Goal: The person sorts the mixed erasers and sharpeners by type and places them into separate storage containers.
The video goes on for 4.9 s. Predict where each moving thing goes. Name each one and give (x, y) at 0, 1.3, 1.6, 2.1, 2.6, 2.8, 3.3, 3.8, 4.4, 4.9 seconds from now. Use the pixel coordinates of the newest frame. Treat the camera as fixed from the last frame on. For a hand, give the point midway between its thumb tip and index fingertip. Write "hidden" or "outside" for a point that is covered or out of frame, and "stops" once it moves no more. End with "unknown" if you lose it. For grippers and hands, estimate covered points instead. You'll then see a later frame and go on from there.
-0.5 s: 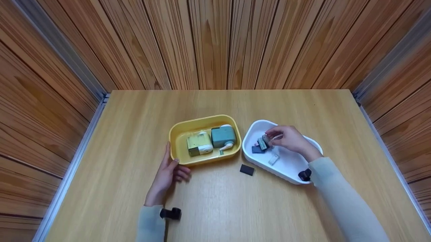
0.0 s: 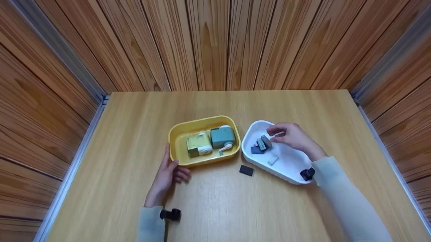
black rectangular eraser: (246, 170) (246, 170) (246, 170) (246, 170) (246, 170) (246, 170) (246, 170) (244, 180) (246, 191) (246, 191)
right hand: (272, 136) (271, 148) (267, 159) (259, 174) (253, 183) (252, 182) (249, 180) (248, 187) (249, 192) (248, 193)

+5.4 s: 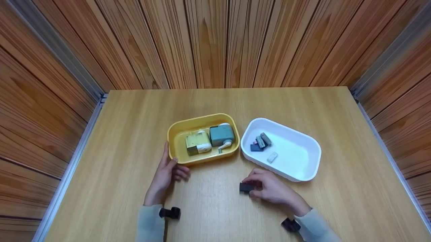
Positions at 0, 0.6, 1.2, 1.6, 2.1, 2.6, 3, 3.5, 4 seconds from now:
black rectangular eraser: (246, 188) (249, 182) (252, 180) (257, 174) (266, 162) (269, 151) (270, 144) (270, 134) (271, 137)
right hand: (249, 189) (251, 184) (255, 181) (259, 176) (268, 165) (271, 153) (272, 145) (272, 137) (274, 138)

